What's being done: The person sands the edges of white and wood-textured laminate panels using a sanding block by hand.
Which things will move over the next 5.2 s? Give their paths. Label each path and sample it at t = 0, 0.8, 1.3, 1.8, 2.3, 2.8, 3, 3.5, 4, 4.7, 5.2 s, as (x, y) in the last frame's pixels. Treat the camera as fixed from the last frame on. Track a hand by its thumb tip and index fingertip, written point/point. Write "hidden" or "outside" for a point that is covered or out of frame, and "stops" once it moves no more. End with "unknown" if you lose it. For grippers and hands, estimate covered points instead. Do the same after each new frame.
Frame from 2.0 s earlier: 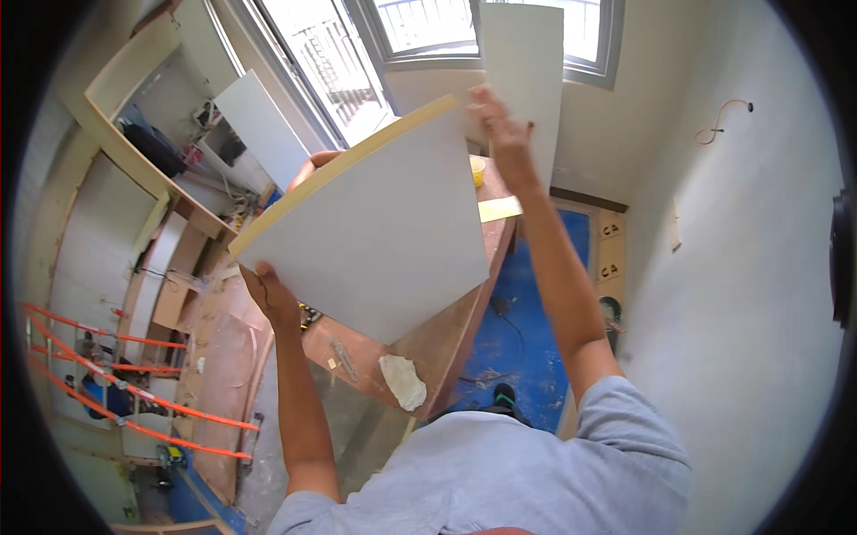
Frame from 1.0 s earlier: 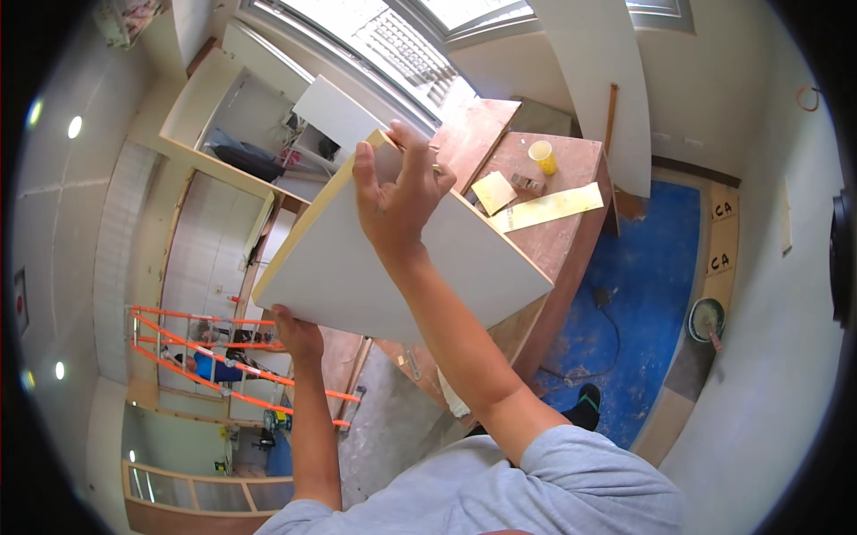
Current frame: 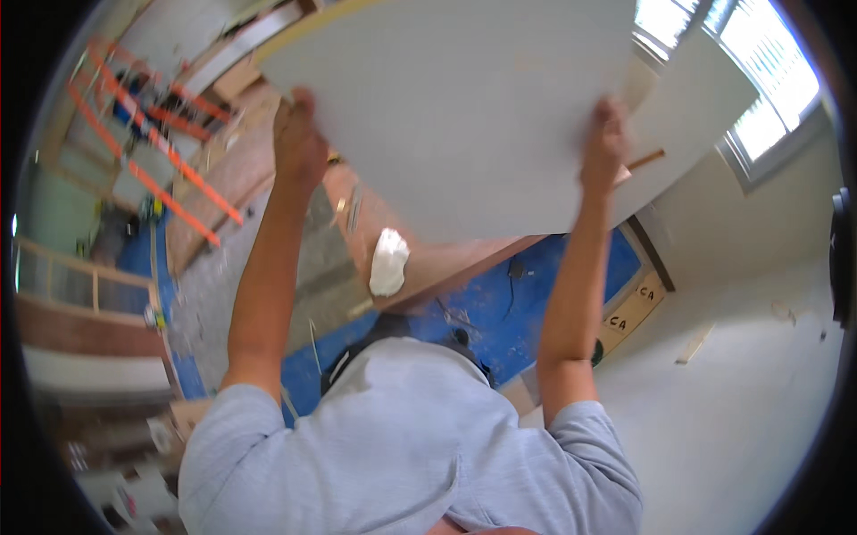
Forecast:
white laminate panel: (455, 107) (474, 225) (431, 260) (433, 269) (438, 275) (438, 267) (446, 268) (444, 267) (452, 256) (429, 242) (429, 242)
sandpaper-wrapped wooden sanding block: hidden (411, 137) (411, 137) (411, 137) (411, 137) (411, 137) (411, 137) (401, 135) (406, 137) (434, 179) (464, 209)
left hand: (293, 89)/(317, 77) (396, 280)/(401, 266) (403, 322)/(411, 310) (409, 328)/(418, 318) (379, 340)/(390, 331) (378, 312)/(389, 307) (380, 306)/(385, 304) (377, 293)/(378, 295) (382, 278)/(376, 285) (413, 230)/(407, 199) (481, 248)/(500, 219)
right hand: (603, 103)/(595, 99) (445, 138)/(470, 141) (379, 228)/(402, 219) (385, 241)/(405, 231) (364, 247)/(394, 246) (381, 226)/(406, 228) (387, 209)/(399, 200) (412, 163)/(441, 146) (415, 148)/(429, 150) (460, 189)/(466, 193) (511, 221)/(518, 214)

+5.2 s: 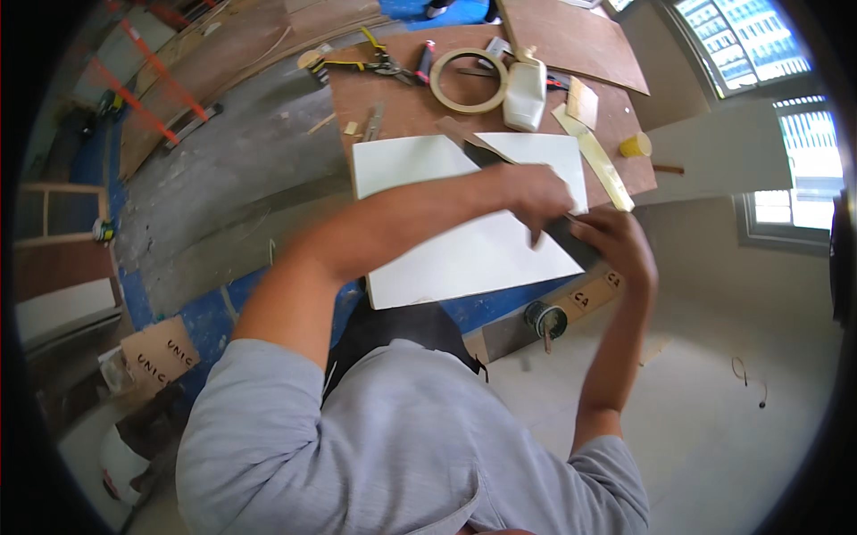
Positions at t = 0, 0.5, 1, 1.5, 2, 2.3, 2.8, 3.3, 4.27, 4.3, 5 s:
white laminate panel: (471, 217) (471, 217) (450, 206) (434, 217) (428, 218) (424, 221) (424, 221) (424, 221) (424, 221) (424, 221) (402, 241)
sandpaper-wrapped wooden sanding block: (529, 201) (437, 208) (263, 255) (270, 199) (284, 184) (294, 177) (286, 172) (282, 189) (275, 206) stops
left hand: (527, 243)/(552, 215) (456, 226)/(448, 196) (269, 232)/(278, 232) (287, 196)/(294, 187) (295, 168)/(310, 167) (312, 159)/(325, 157) (309, 163)/(329, 161) (315, 187)/(331, 176) (312, 184)/(320, 187) stops
right hand: (576, 233)/(579, 223) (550, 138)/(535, 132) (389, 146)/(403, 142) (367, 172)/(381, 166) (365, 173)/(377, 164) (336, 187)/(378, 154) (333, 198)/(380, 164) (331, 204)/(378, 174) (334, 197)/(380, 171) (334, 197)/(381, 172) (353, 220)/(372, 178)

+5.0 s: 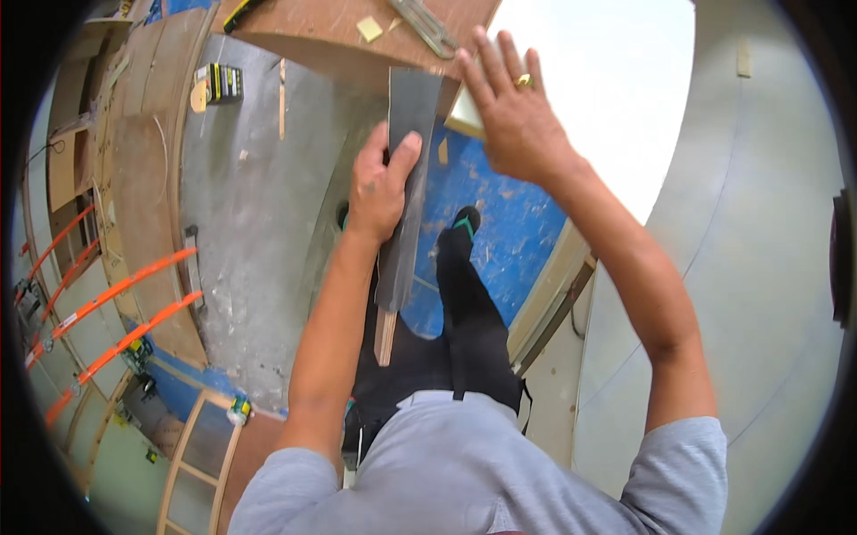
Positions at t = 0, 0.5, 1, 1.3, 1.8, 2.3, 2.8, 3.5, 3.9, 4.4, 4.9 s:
white laminate panel: (589, 91) (586, 100) (572, 117) stops
sandpaper-wrapped wooden sanding block: (403, 203) (393, 234) (403, 246) (396, 267) (395, 252) (392, 232) (397, 188) (428, 157) (414, 193) (421, 170) (411, 186)
left hand: (412, 138)/(415, 129) (397, 175)/(404, 163) (415, 166)/(419, 166) (410, 174)/(417, 171) (421, 148)/(426, 153) (405, 130)/(410, 125) (407, 193)/(405, 153) (438, 167)/(439, 128) (421, 187)/(423, 148) (430, 168)/(424, 132) (422, 176)/(414, 144)
right hand: (489, 123)/(470, 52) (482, 163)/(459, 92) (486, 149)/(451, 86) (488, 152)/(453, 88) (489, 153)/(451, 86) (489, 155)/(452, 83) (513, 164)/(475, 81) (508, 167)/(468, 82) (506, 163)/(467, 81) (498, 161)/(463, 79) (485, 149)/(456, 75)

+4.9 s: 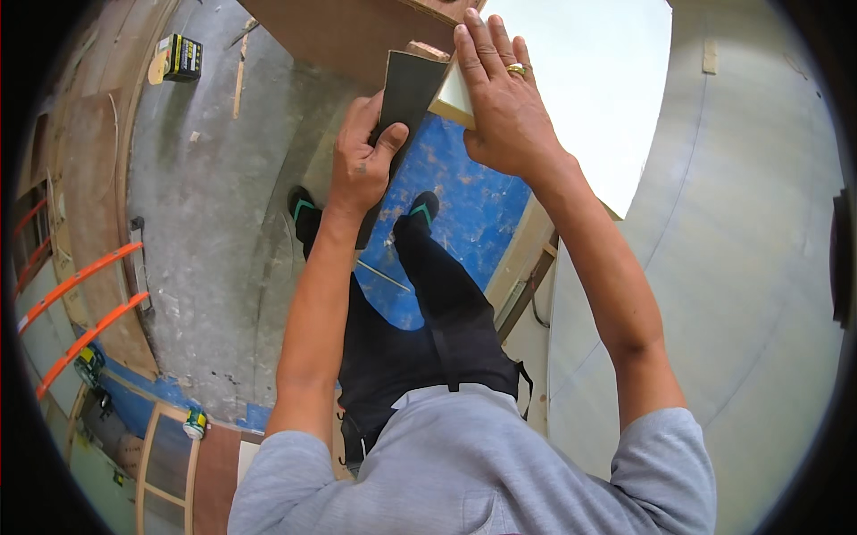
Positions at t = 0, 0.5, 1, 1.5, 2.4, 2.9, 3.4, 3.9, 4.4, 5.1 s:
sandpaper-wrapped wooden sanding block: (398, 134) (365, 221) (380, 220) (367, 231) (375, 224) (361, 218) (398, 211) (379, 201) (318, 235) (314, 262)
left hand: (414, 120)/(404, 89) (369, 132)/(344, 103) (407, 96)/(381, 64) (406, 97)/(373, 71) (400, 90)/(379, 63) (381, 124)/(358, 85) (457, 222)/(456, 102) (433, 208)/(450, 104) (329, 248)/(331, 148) (316, 272)/(332, 192)
right hand: (480, 102)/(466, 16) (472, 107)/(457, 15) (465, 103)/(449, 22) (447, 93)/(446, 23) (481, 109)/(460, 27) (494, 122)/(467, 30) (499, 123)/(465, 38) (491, 123)/(462, 42) (458, 119)/(454, 99) (460, 106)/(438, 77)

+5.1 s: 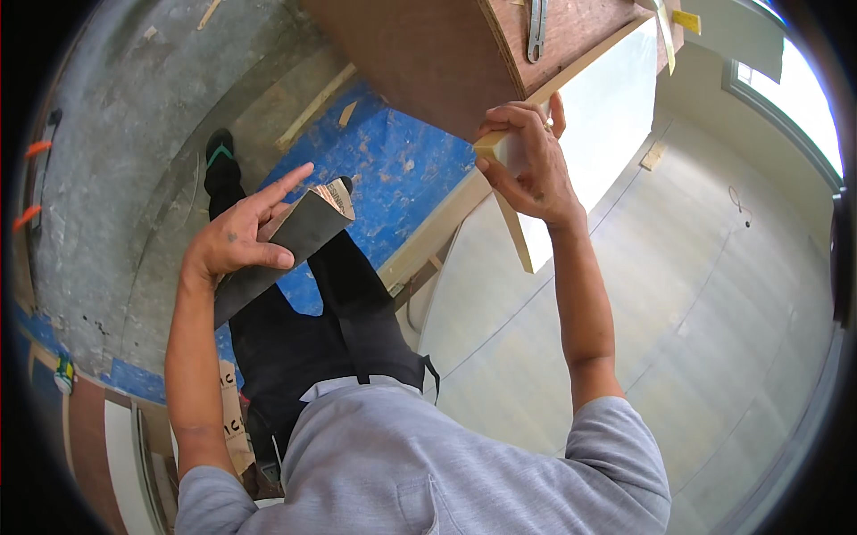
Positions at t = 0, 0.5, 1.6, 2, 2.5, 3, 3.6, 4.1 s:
sandpaper-wrapped wooden sanding block: (279, 251) (280, 252) (328, 220) (310, 230) (301, 235) (299, 241) (345, 242) (353, 235)
left hand: (295, 272)/(306, 172) (296, 272)/(305, 178) (366, 167)/(359, 125) (348, 178)/(325, 131) (332, 179)/(309, 131) (334, 171)/(312, 128) (395, 125)/(417, 149) (419, 119)/(441, 149)
right hand: (488, 158)/(487, 127) (468, 149)/(477, 149) (455, 151)/(466, 139) (460, 141)/(468, 148) (460, 146)/(466, 140) (464, 151)/(458, 145) (457, 157)/(463, 129) (460, 149)/(459, 139)

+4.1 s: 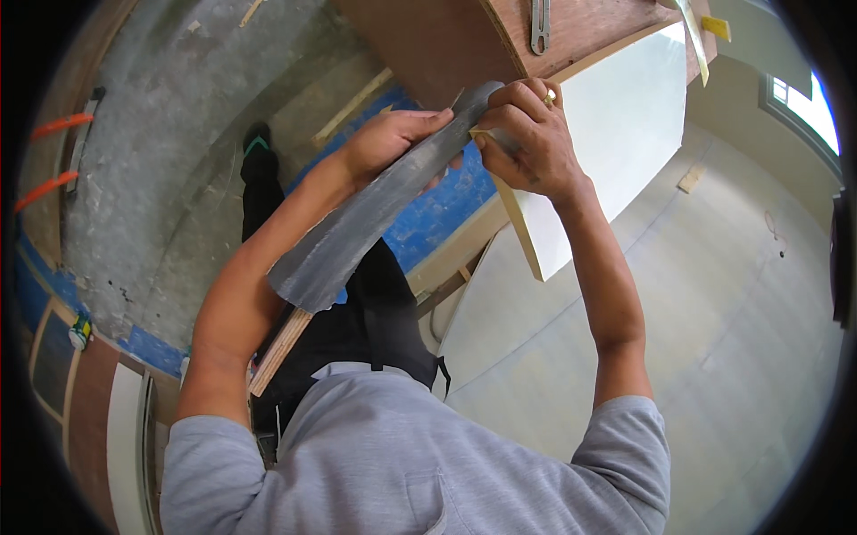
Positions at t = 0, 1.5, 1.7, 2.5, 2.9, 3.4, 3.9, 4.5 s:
sandpaper-wrapped wooden sanding block: (375, 214) (371, 222) (382, 209) (374, 208) (365, 206) (325, 208) (308, 243) (438, 254)
left hand: (446, 108)/(467, 139) (465, 118)/(474, 154) (476, 112)/(479, 147) (464, 119)/(472, 151) (457, 121)/(469, 152) (385, 127)/(393, 158) (355, 167)/(368, 194) (514, 223)/(502, 190)
right hand: (485, 140)/(483, 128) (494, 146)/(498, 130) (497, 147)/(499, 130) (495, 147)/(497, 132) (497, 146)/(500, 131) (492, 141)/(491, 129) (463, 126)/(474, 115) (540, 75)/(514, 19)

